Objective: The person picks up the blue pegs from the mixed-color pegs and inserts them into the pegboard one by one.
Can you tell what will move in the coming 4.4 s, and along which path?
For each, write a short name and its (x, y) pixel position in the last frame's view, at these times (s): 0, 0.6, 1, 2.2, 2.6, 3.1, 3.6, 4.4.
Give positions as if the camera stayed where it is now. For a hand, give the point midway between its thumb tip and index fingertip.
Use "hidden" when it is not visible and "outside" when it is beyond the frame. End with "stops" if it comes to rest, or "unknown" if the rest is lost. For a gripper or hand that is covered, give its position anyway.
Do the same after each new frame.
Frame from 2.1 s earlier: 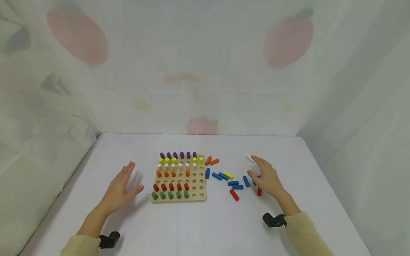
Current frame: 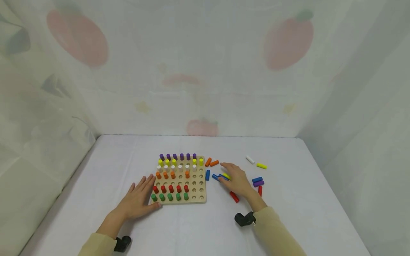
right hand: (215, 172) (209, 173) (206, 174) (202, 175) (202, 175) (204, 173) (204, 169) (201, 169)

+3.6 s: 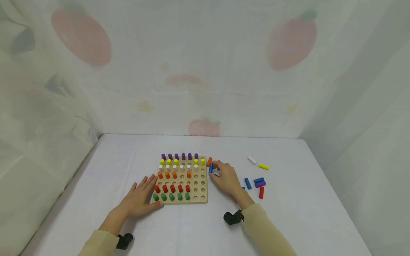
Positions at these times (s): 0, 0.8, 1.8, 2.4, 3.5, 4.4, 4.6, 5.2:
blue peg: (211, 169) (207, 169) (196, 172) (189, 173) (175, 173) (165, 177) (162, 179) (160, 181)
right hand: (206, 169) (202, 169) (194, 173) (187, 173) (172, 171) (159, 175) (157, 176) (154, 178)

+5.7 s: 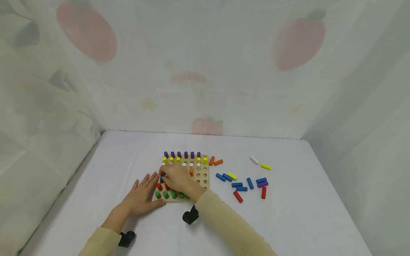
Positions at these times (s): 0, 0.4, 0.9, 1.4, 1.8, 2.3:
right hand: (155, 177) (155, 177) (155, 177) (156, 176) (161, 170) (172, 169)

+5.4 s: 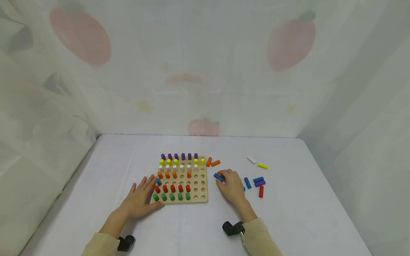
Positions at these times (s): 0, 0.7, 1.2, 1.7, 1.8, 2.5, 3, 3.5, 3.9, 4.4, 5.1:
blue peg: (218, 177) (218, 178) (218, 179) (218, 178) (218, 178) (218, 174) (218, 172) (216, 170) (214, 170) (211, 170) (203, 170)
right hand: (213, 178) (212, 178) (213, 179) (213, 179) (213, 178) (213, 175) (212, 173) (211, 171) (209, 171) (207, 171) (199, 169)

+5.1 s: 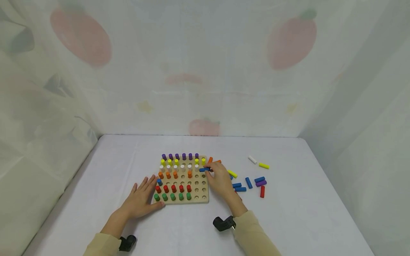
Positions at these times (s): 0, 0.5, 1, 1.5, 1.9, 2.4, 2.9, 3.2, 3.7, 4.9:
blue peg: (204, 170) (198, 169) (192, 171) (187, 171) (183, 172) (179, 174) (174, 176) (170, 177) (168, 179) (167, 181)
right hand: (200, 170) (195, 168) (187, 169) (182, 169) (179, 170) (174, 173) (167, 175) (163, 176) (160, 179) (160, 181)

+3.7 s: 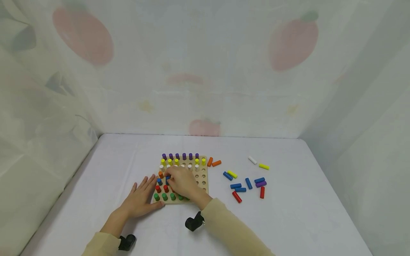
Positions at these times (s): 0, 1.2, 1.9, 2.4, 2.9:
right hand: (160, 178) (160, 181) (160, 179) (165, 174) (177, 172)

